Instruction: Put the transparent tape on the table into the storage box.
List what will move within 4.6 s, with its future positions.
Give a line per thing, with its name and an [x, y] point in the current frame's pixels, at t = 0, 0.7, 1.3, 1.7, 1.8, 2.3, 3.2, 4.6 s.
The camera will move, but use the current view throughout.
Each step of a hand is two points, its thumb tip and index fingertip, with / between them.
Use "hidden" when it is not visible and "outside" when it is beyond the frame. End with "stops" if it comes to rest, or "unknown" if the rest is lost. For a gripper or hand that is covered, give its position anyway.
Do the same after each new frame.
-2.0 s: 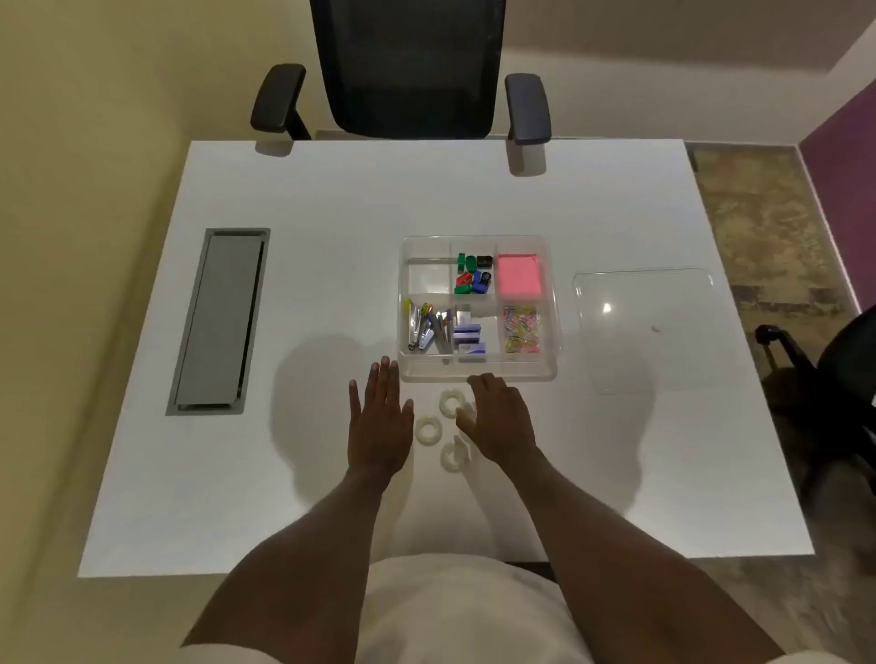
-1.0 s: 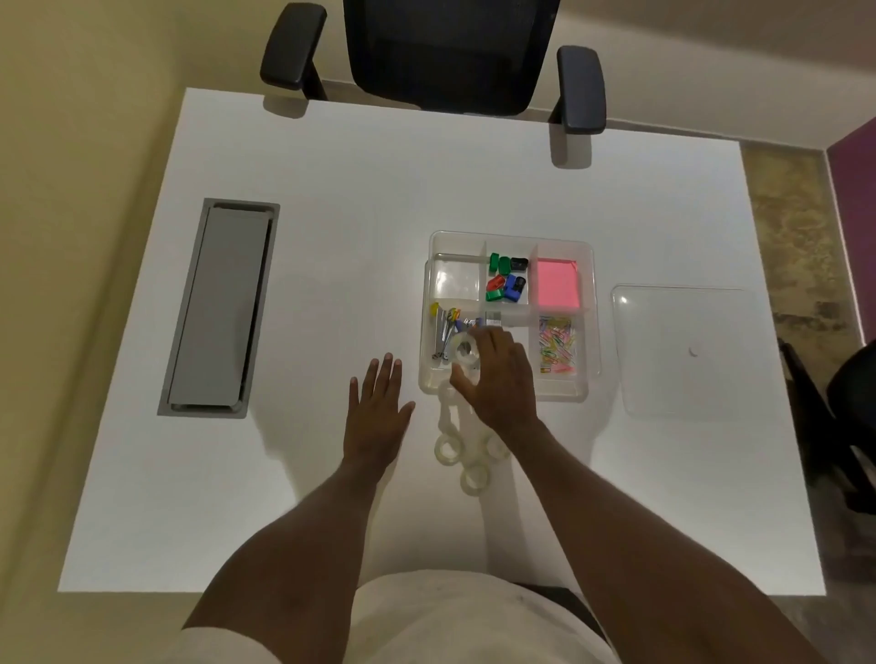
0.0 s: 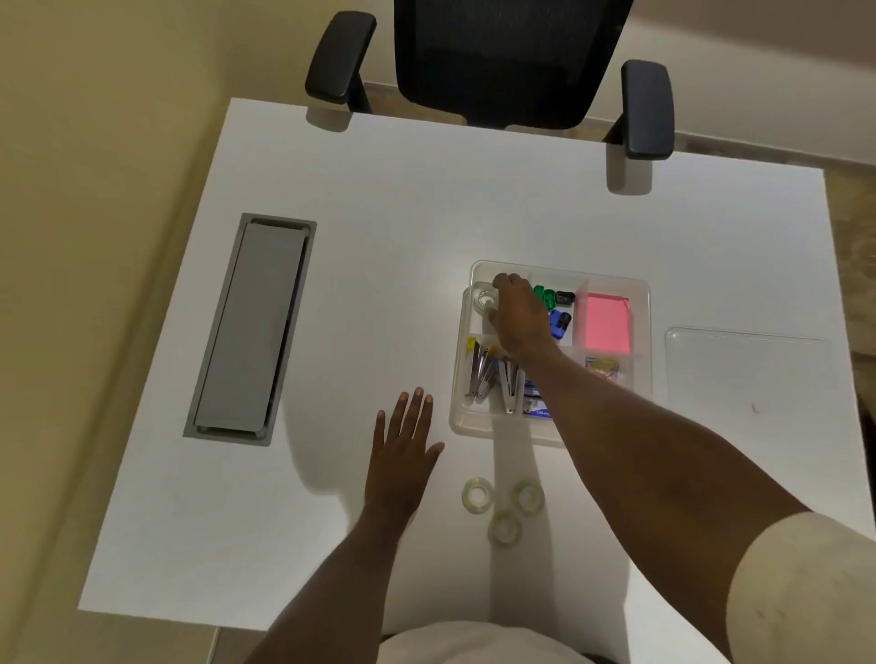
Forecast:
transparent tape roll: [478, 496] [478, 496] [474, 484] [493, 359] [502, 327] [503, 318] [503, 304] [503, 304]
transparent tape roll: [527, 497] [527, 497] [527, 497] [527, 497] [527, 497] [527, 497] [527, 497] [503, 315]
left hand: [439, 439]/[423, 395] [442, 449]/[426, 400] [449, 455]/[427, 408] [442, 421]/[423, 378] [441, 420]/[422, 377] [441, 421]/[421, 379] [447, 441]/[426, 395] [446, 447]/[420, 384]
right hand: [501, 312]/[501, 292] [476, 468]/[482, 446] [465, 500]/[473, 459] [482, 379]/[498, 341] [493, 349]/[508, 314] [514, 315]/[511, 296] [523, 471]/[517, 445] [499, 330]/[513, 305]

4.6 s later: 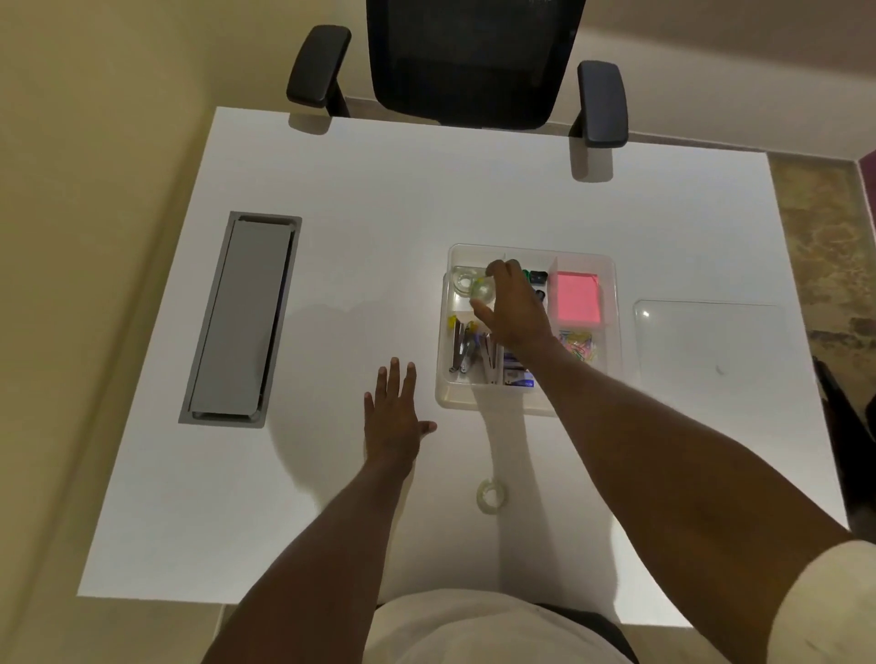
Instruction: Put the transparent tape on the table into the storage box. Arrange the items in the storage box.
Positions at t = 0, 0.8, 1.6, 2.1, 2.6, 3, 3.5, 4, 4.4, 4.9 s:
transparent tape roll: [482, 292] [465, 306] [466, 305] [466, 305] [466, 305] [466, 305] [466, 305] [466, 305] [466, 305] hidden
transparent tape roll: [491, 496] [491, 496] [491, 484] [488, 485] [499, 322] [483, 298] [490, 305] [490, 303] [490, 303] hidden
left hand: [434, 422]/[407, 362] [434, 423]/[409, 363] [435, 427]/[409, 368] [435, 425]/[410, 366] [434, 422]/[409, 363] [434, 421]/[409, 362] [437, 421]/[410, 363] [419, 358]/[409, 328] [466, 289]/[464, 270] [473, 295]/[463, 276]
right hand: [478, 304]/[490, 280] [468, 303]/[477, 281] [482, 505]/[488, 464] [487, 498]/[488, 461] [490, 339]/[501, 308] [485, 303]/[490, 280] [508, 309]/[505, 295] [531, 327]/[529, 307] [512, 293]/[511, 289] [489, 299]/[492, 292]

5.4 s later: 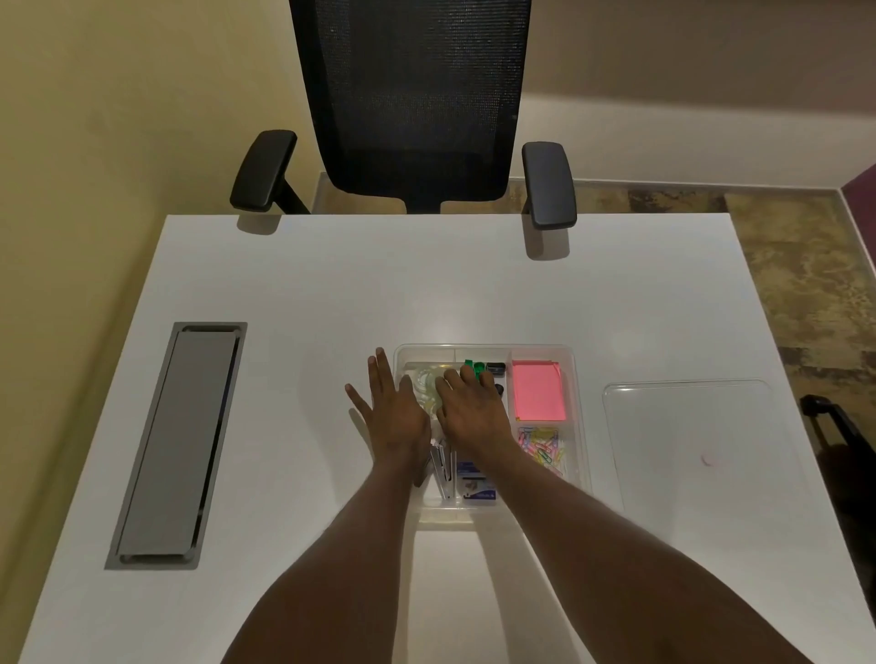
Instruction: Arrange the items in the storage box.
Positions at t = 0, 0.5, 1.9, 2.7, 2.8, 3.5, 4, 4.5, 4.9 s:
transparent tape roll: [422, 383] [428, 377] [441, 376] stops
left hand: [412, 403]/[413, 380] [426, 392]/[422, 377] [410, 408]/[412, 398] [427, 407]/[425, 408] [426, 408]/[426, 409] [426, 411]/[423, 405] [432, 421]/[418, 407] [464, 467]/[447, 445] [619, 506]/[596, 473]
right hand: [444, 407]/[449, 391] [443, 412]/[444, 382] [441, 425]/[447, 415] [438, 434]/[442, 411] [438, 436]/[442, 411] [436, 441]/[439, 408] [448, 451]/[451, 417] [518, 498]/[521, 474] [705, 517]/[705, 490]

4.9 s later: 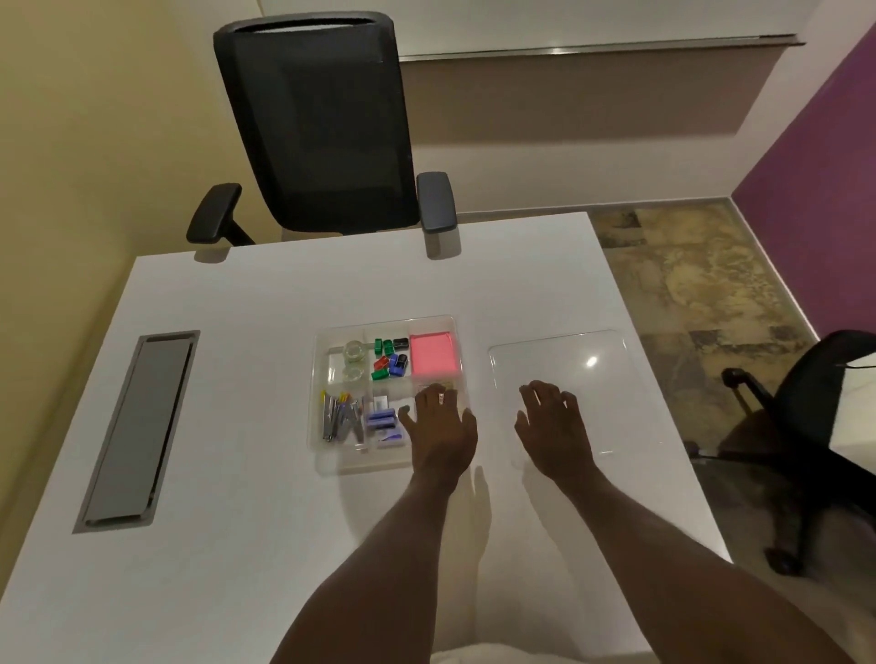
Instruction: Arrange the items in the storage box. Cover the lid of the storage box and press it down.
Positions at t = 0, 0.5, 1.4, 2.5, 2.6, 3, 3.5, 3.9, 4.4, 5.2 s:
clear plastic lid: [567, 400] [567, 400] [562, 396] [396, 293] [395, 304] [391, 338] [383, 374] stops
left hand: [468, 412]/[456, 395] [529, 397]/[520, 382] [512, 395]/[484, 384] [290, 319]/[291, 312] [283, 323]/[287, 320] [293, 352]/[285, 347] [302, 386]/[294, 380] [303, 392]/[299, 387] [306, 386]/[302, 384] [324, 346]/[309, 327]
right hand: [535, 414]/[539, 397] [622, 393]/[630, 375] [621, 372]/[642, 371] [501, 270]/[498, 266] [494, 267]/[496, 270] [468, 319]/[487, 306] [463, 359]/[466, 358] [459, 371]/[460, 371] [460, 369]/[460, 372] [429, 339]/[444, 313]

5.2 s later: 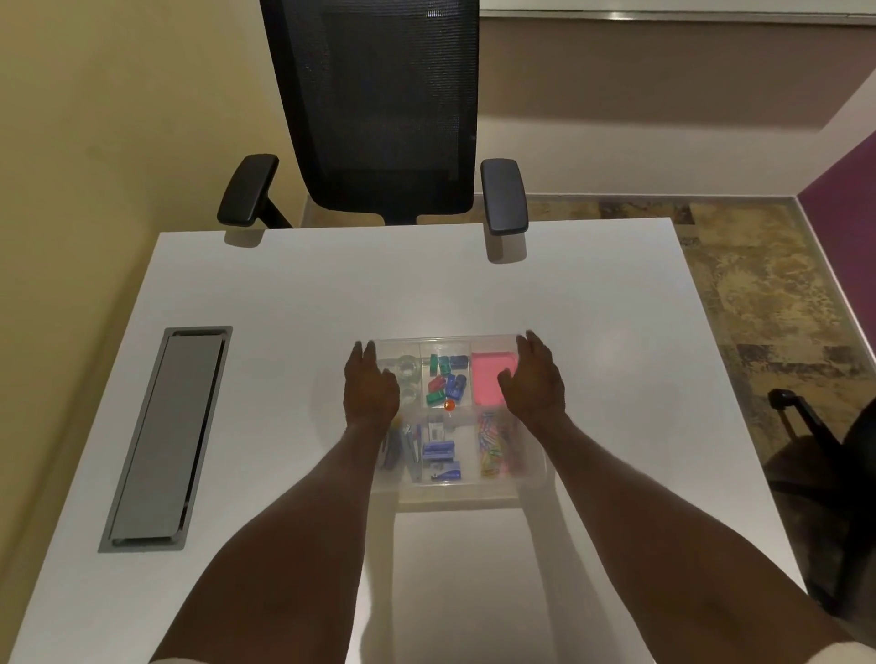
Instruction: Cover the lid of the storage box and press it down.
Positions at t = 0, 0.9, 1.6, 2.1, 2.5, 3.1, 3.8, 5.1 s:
clear plastic lid: [449, 407] [449, 411] [447, 411] [448, 410] [447, 409] [447, 411] [447, 420] [448, 339]
clear compartment storage box: [449, 416] [449, 416] [449, 416] [449, 416] [449, 416] [449, 416] [448, 428] [449, 349]
left hand: [384, 369]/[366, 342] [412, 376]/[391, 338] [481, 392]/[463, 353] [442, 416]/[437, 381] [423, 437]/[418, 402] [425, 442]/[418, 406] [450, 481]/[435, 433] [433, 404]/[437, 363]
right hand: [505, 370]/[523, 339] [513, 380]/[516, 344] [501, 436]/[516, 399] [499, 440]/[516, 403] [499, 439]/[516, 403] [501, 439]/[515, 404] [446, 494]/[462, 446] [462, 403]/[457, 367]

